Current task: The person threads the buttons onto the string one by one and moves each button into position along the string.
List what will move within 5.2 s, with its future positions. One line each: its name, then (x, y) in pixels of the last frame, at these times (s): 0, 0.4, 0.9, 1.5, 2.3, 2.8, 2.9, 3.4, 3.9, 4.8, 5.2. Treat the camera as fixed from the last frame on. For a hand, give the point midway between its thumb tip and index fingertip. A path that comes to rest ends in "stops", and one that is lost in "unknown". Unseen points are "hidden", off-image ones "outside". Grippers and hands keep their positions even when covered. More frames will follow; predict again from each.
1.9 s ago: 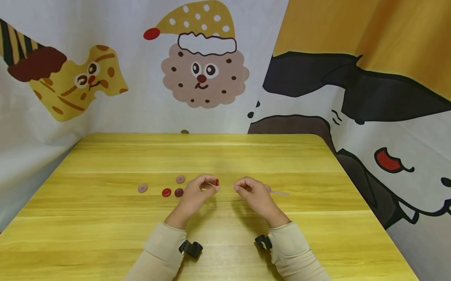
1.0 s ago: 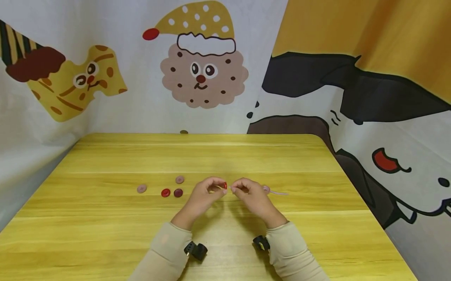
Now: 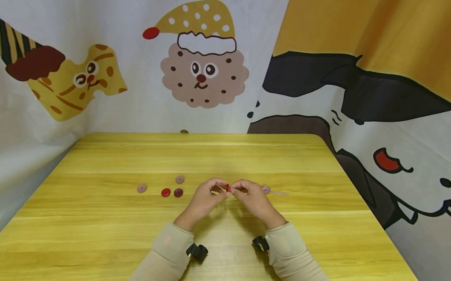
thin pink string: (273, 192) (272, 192) (273, 192) (273, 192) (273, 192) (273, 192) (273, 192) (272, 192) (271, 192) (262, 190) (263, 190)

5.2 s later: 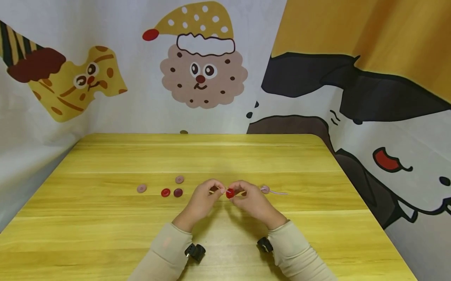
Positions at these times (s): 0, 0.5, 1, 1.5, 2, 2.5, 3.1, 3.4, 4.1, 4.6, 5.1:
red button: (230, 194) (239, 190) (248, 186) (255, 185) (260, 186) (263, 187) stops
thin pink string: (261, 190) (233, 190) (240, 187) (246, 186) (248, 186) (250, 187) (250, 189) (251, 189) (247, 193) (240, 195) (246, 193)
right hand: (230, 195) (239, 192) (248, 189) (256, 187) (260, 187) (264, 189) (266, 191) (265, 190) (255, 188) (241, 192) (230, 196)

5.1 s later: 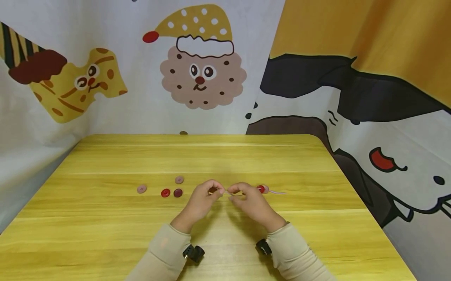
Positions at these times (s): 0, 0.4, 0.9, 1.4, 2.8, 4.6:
thin pink string: (245, 193) (258, 189) stops
left hand: (225, 192) (225, 193) (224, 194) (220, 189) (167, 173) (145, 187)

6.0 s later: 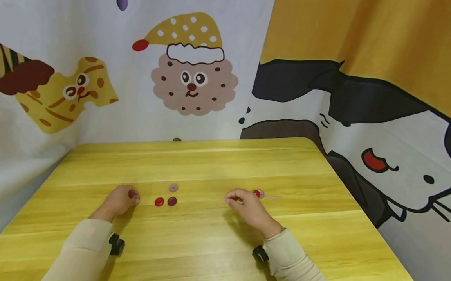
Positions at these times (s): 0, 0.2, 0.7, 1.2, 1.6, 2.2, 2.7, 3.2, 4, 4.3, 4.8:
dusty pink button: (137, 198) (137, 199) (140, 190) (151, 181) (163, 182) (183, 182) (197, 185) (206, 188) (217, 191) (218, 191) (220, 192)
left hand: (137, 201) (137, 200) (142, 191) (152, 181) (164, 182) (185, 183) (200, 186) (208, 187) (220, 191) (221, 192) (224, 194)

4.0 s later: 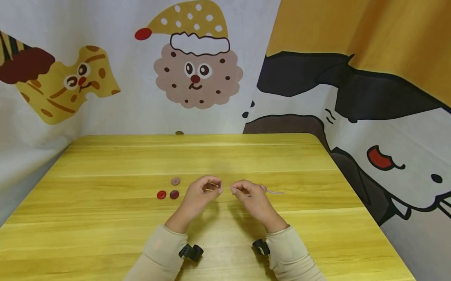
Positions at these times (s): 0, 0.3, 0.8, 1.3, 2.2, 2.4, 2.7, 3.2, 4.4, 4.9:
dusty pink button: (220, 186) (221, 186) (223, 187) (224, 188) stops
thin pink string: (269, 192) (269, 191) (269, 191) (269, 191) (269, 191) (270, 191) (270, 191) (270, 191) (255, 188) (255, 189)
left hand: (223, 186) (225, 188) (227, 189) (228, 190) (228, 193) (228, 194) (229, 195) (228, 194) (223, 192) (223, 192)
right hand: (233, 190) (232, 191) (229, 193) (229, 192) (229, 194) (229, 194) (230, 195) (229, 195) (225, 195) (223, 196)

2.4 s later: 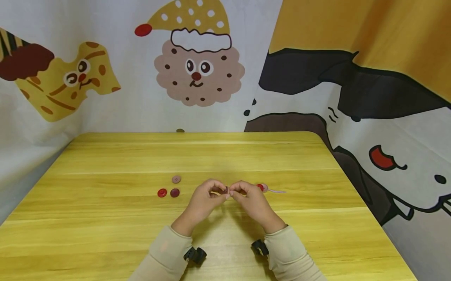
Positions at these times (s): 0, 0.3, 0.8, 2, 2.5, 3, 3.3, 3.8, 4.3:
thin pink string: (271, 190) (271, 191) (271, 190) (256, 188) (256, 188) (256, 188) (256, 188) (242, 194) (227, 192)

